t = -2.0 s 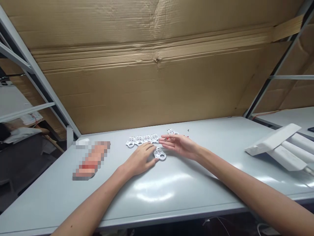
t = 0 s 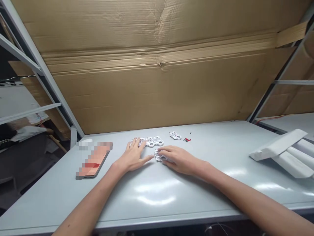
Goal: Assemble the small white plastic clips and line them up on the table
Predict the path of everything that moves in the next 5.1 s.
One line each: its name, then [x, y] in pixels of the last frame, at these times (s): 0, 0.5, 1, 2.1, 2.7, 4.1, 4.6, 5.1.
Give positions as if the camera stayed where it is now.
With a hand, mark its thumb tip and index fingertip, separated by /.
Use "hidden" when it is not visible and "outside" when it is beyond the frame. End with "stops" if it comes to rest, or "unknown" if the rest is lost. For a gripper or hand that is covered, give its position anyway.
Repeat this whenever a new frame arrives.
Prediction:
white plastic ring clip: [159, 155] [170, 144] [169, 138] [166, 140] stops
white plastic ring clip: [175, 136] [175, 136] [175, 136] [175, 136] [174, 135] [163, 151] [162, 156] [163, 156]
left hand: [154, 157]/[148, 142] [152, 154]/[147, 143] [150, 155]/[144, 143] [150, 156]/[145, 145] [153, 154]/[149, 142] [156, 158]/[153, 145] [159, 161]/[162, 153] [162, 160]/[162, 151]
right hand: [164, 160]/[157, 159] [177, 147]/[171, 152] [168, 147]/[165, 143] [164, 153]/[162, 149] [175, 144]/[173, 139] [164, 156]/[160, 147] [165, 158]/[162, 157] [165, 153]/[163, 158]

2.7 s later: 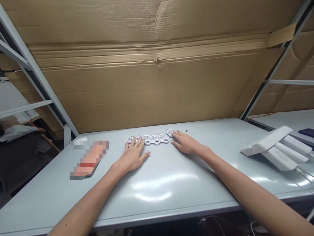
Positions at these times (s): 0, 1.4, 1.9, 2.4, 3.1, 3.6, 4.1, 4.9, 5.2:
white plastic ring clip: [170, 133] [160, 148] [159, 154] stops
small red and black pins: [183, 137] [183, 137] [183, 137] [183, 137] [168, 132] [167, 135] [165, 138] [162, 139] [174, 131]
left hand: [150, 152]/[145, 140] [152, 156]/[150, 143] [156, 159]/[158, 151] stops
right hand: [171, 142]/[169, 136] [161, 154]/[156, 144] [161, 155]/[158, 154] [161, 151]/[159, 156] [168, 134]/[165, 131] [167, 134]/[166, 133] [165, 136]/[163, 136] [162, 139]/[161, 141] [171, 132]/[171, 133]

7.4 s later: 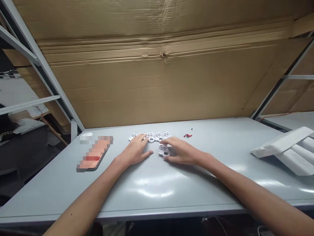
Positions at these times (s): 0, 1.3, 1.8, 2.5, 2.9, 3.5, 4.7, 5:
white plastic ring clip: [164, 151] [171, 134] [172, 133] [173, 132] stops
left hand: [152, 152]/[150, 140] [149, 145]/[142, 134] [155, 146]/[144, 134] [159, 149]/[156, 138] [158, 149]/[156, 139] [158, 151]/[150, 140] unknown
right hand: [166, 156]/[159, 143] [164, 150]/[161, 138] [163, 152]/[161, 140] [166, 148]/[164, 138] [165, 149]/[163, 139] [163, 151]/[163, 138] stops

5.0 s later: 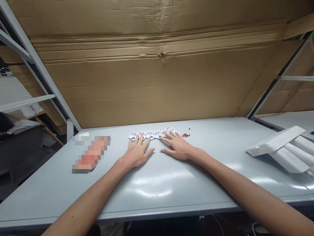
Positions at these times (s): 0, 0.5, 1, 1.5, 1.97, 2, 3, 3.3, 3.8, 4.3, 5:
white plastic ring clip: [133, 136] [133, 136] [133, 136] [133, 136] [133, 136] [133, 136] [133, 136] [133, 136] [134, 136] [134, 137] [155, 149]
left hand: [154, 148]/[149, 138] [160, 156]/[159, 150] [159, 158]/[156, 151] [159, 157]/[157, 152] [157, 156]/[158, 152] [157, 156]/[158, 152] [155, 153]/[155, 154] unknown
right hand: [160, 151]/[159, 138] [161, 154]/[156, 148] [161, 156]/[157, 148] [162, 159]/[156, 149] [162, 159]/[158, 148] [162, 159]/[158, 148] [162, 159]/[158, 151] [162, 159]/[158, 150] [163, 159]/[159, 149] [163, 158]/[158, 149] [178, 135]/[175, 134]

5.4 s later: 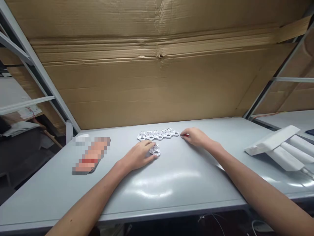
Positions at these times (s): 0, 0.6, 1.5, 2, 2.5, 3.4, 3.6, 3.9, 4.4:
right hand: [183, 138]/[180, 140] [183, 136]/[179, 138] [183, 133]/[179, 134] [182, 133]/[181, 136] [170, 135]/[168, 137] [165, 138]/[163, 138] [167, 137]/[165, 137] [167, 139]/[164, 137] [164, 142]/[161, 141]

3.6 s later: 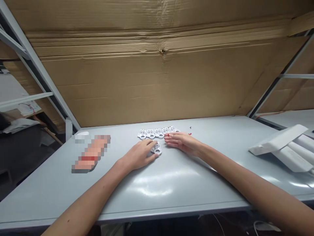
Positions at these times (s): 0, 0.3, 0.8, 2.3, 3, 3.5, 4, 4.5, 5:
white plastic ring clip: [156, 149] [157, 149] [157, 149] [161, 149] [160, 149] [160, 149] [160, 149] [157, 149] [145, 148]
left hand: [158, 154]/[160, 144] [158, 154]/[160, 145] [158, 153]/[156, 147] [160, 153]/[159, 146] [161, 153]/[159, 148] [160, 153]/[159, 148] [160, 153]/[159, 147] [160, 156]/[159, 147] [150, 153]/[147, 146]
right hand: [168, 135]/[166, 135] [168, 138]/[165, 135] [165, 141]/[162, 139] [166, 145]/[160, 146] [164, 148]/[160, 150] [165, 145]/[162, 149] [164, 146]/[162, 151] [165, 153]/[157, 154] [163, 157]/[156, 152]

